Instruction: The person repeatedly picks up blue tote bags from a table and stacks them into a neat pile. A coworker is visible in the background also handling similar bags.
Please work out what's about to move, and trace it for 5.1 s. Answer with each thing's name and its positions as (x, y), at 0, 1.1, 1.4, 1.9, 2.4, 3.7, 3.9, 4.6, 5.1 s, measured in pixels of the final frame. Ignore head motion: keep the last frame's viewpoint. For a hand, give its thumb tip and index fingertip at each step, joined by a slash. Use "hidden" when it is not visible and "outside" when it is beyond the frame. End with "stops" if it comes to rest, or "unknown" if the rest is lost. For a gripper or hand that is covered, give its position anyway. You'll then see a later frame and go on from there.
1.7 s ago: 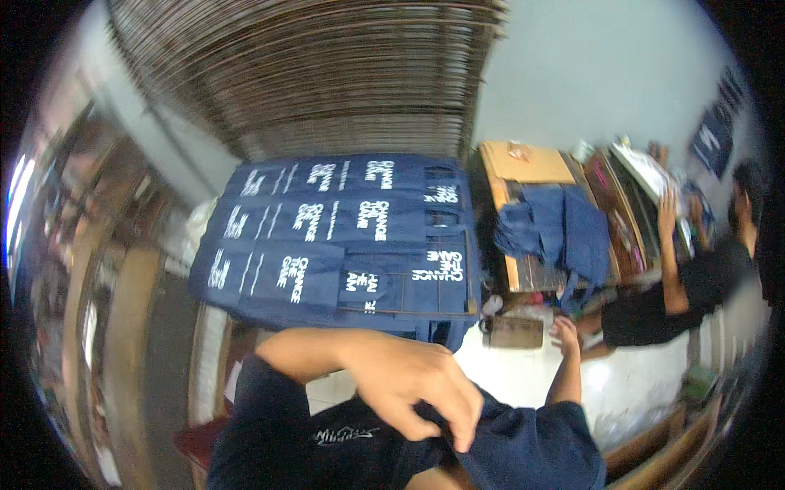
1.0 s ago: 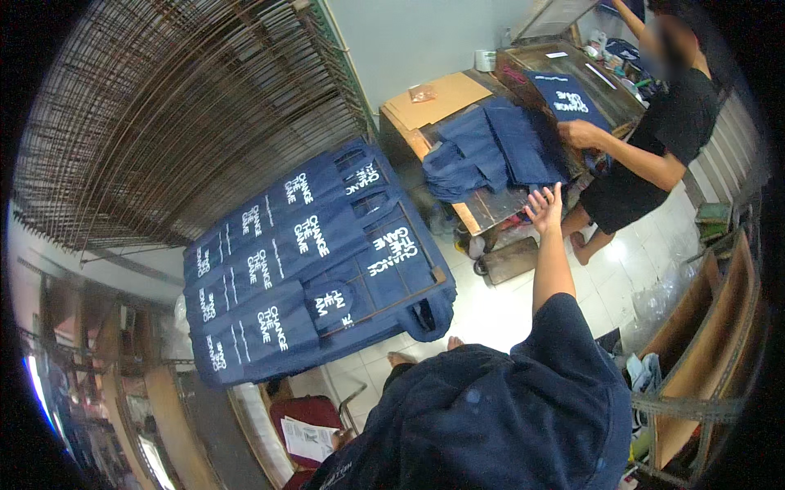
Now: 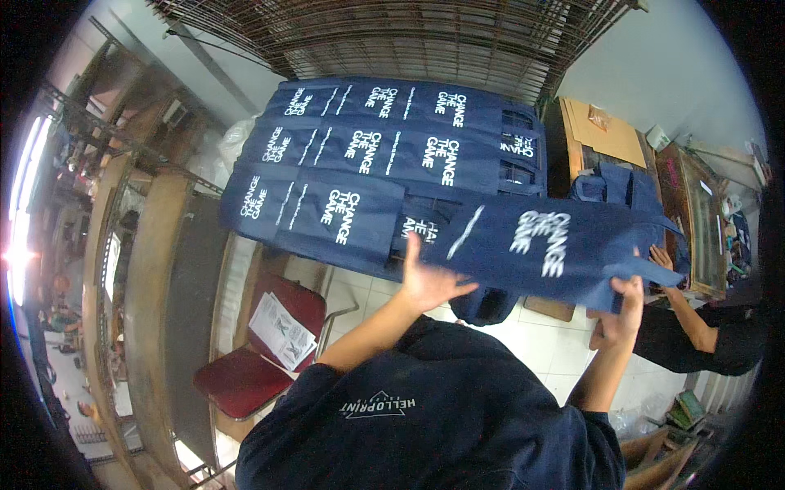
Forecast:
navy printed tote bag: (537, 243) (418, 230) stops
left hand: (414, 232)/(472, 239) (363, 250)/(360, 241) (364, 250)/(362, 240) (363, 250)/(361, 239) (329, 298)/(325, 289) (405, 344)/(394, 340) (406, 345)/(397, 347) (415, 328)/(405, 321) (402, 334)/(396, 327)
right hand: (615, 282)/(624, 245) (484, 266)/(491, 268) (484, 269)/(491, 273) (487, 274)/(499, 275) (537, 317)/(542, 322) (551, 310)/(552, 310) (554, 298)/(556, 292) (561, 313)/(562, 309) (597, 285)/(596, 283)

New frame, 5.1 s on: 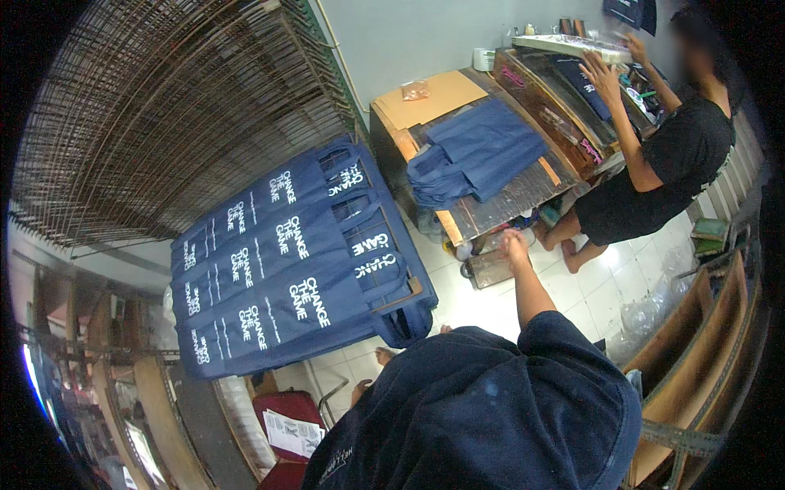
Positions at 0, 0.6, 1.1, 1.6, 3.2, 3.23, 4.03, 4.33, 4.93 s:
navy printed tote bag: (586, 83) (586, 83) (483, 162) (430, 200) (340, 178) stops
left hand: (375, 384)/(368, 381) (362, 382)/(357, 379) (407, 278)/(404, 270) (411, 201)/(414, 184) (350, 416)/(344, 416) (350, 416)/(344, 417) (364, 408)/(358, 411) (368, 393)/(361, 394) (387, 373)/(376, 370)
right hand: (507, 232)/(506, 231) (569, 189)/(538, 182) (485, 186)/(482, 188) (464, 262)/(434, 263) (393, 187)/(398, 175) (394, 188)/(398, 176) (434, 206)/(449, 195) (466, 260)/(465, 235) (510, 284)/(510, 271)

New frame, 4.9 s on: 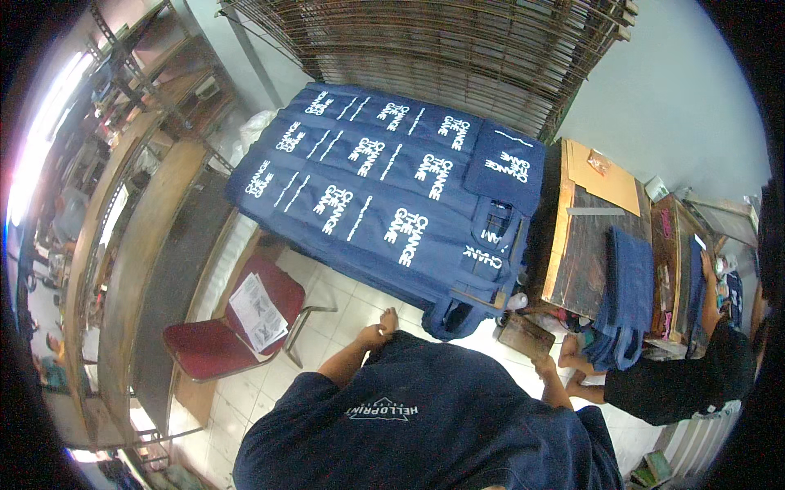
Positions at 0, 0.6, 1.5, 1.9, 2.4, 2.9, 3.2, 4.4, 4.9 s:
navy printed tote bag: hidden hidden hidden hidden hidden hidden hidden (678, 284) (614, 279)
left hand: (390, 338)/(381, 328) (377, 334)/(369, 325) (375, 337)/(372, 327) (381, 330)/(378, 321) (373, 333)/(368, 327) (376, 332)/(371, 324) (376, 332)/(370, 324) (378, 329)/(376, 320) (544, 288)/(538, 285)
right hand: (531, 359)/(538, 350) (536, 346)/(543, 338) (522, 362)/(531, 358) (521, 361)/(530, 358) (520, 358)/(529, 355) (520, 360)/(530, 356) (521, 359)/(528, 358) (638, 335)/(621, 317) (608, 303)/(602, 291)

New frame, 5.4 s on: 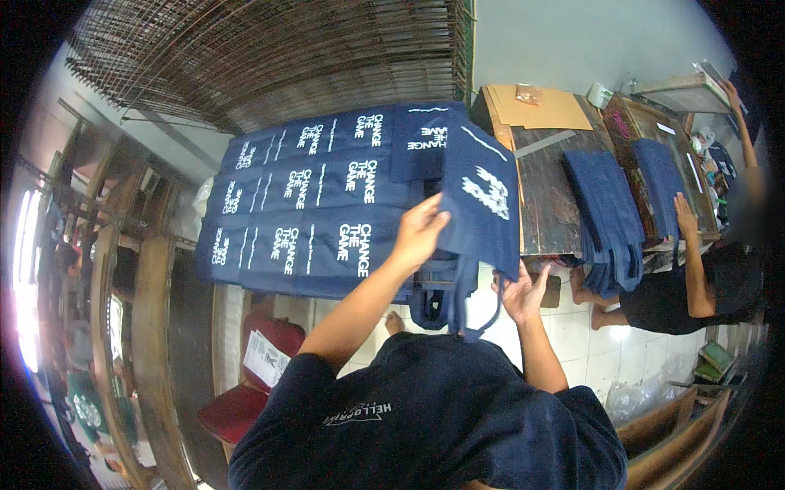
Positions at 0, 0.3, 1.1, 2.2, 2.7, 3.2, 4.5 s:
navy printed tote bag: (483, 196) (432, 224) stops
wire drying rack shelf: hidden hidden hidden (310, 35) (351, 171) (351, 191) (339, 189)
left hand: (450, 216)/(449, 196) (391, 260)/(385, 246) (388, 276)/(381, 261) (282, 19)/outside (325, 227)/(309, 215) (355, 302)/(349, 281) (350, 339)/(345, 334)
right hand: (543, 261)/(509, 252) (479, 270)/(477, 263) (477, 279)/(481, 269) (533, 357)/(541, 358) (491, 391)/(499, 390) (478, 358)/(490, 354) (507, 316)/(510, 312)

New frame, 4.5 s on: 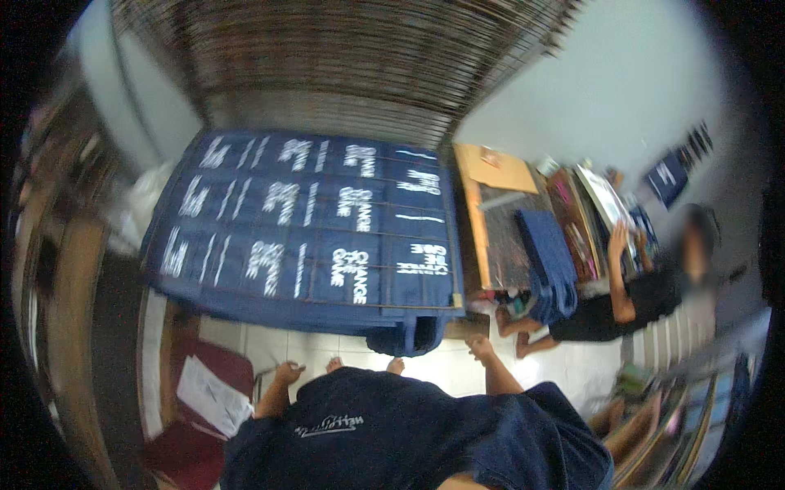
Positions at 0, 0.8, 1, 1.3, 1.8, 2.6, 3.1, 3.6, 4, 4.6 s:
navy printed tote bag: hidden (570, 237) (550, 252) (548, 232) (528, 227) (343, 210) (224, 126) (199, 135) (216, 149) (215, 149)
left hand: (307, 369)/(297, 365) (323, 368)/(317, 360) (325, 376)/(317, 367) (391, 307)/(383, 293) (520, 179)/(513, 166) (285, 176)/(288, 167) (173, 118)/(181, 113) (179, 358)/(179, 361) (277, 445)/(276, 449) (242, 403)/(240, 407)
right hand: (468, 341)/(469, 339) (567, 293)/(543, 281) (547, 274)/(539, 274) (547, 232)/(549, 235) (583, 212)/(569, 183) (456, 233)/(443, 225) (298, 145)/(310, 117) (241, 156)/(251, 142) (256, 157)/(264, 147) (254, 155)/(266, 145)

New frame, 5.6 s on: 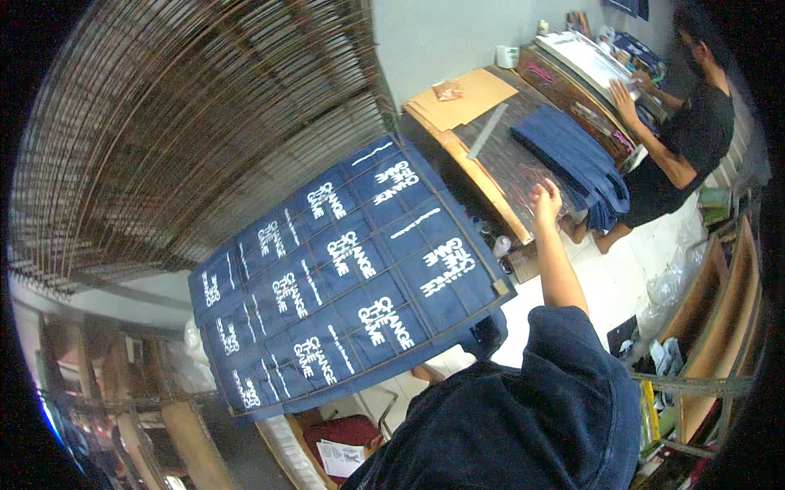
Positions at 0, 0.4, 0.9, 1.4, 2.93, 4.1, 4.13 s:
navy printed tote bag: hidden (617, 81) (617, 81) (544, 139) (275, 223) (278, 240) (276, 239)
left hand: (381, 434)/(380, 432) (377, 416)/(375, 416) (395, 432)/(391, 432) (400, 390)/(389, 385) (228, 318)/(220, 318) (360, 440)/(357, 442) (363, 442)/(359, 443)
right hand: (536, 186)/(543, 179) (571, 211)/(567, 212) (602, 183)/(570, 179) (557, 143)/(558, 139) (313, 219)/(316, 203) (316, 232)/(329, 218) (316, 233)/(329, 219)

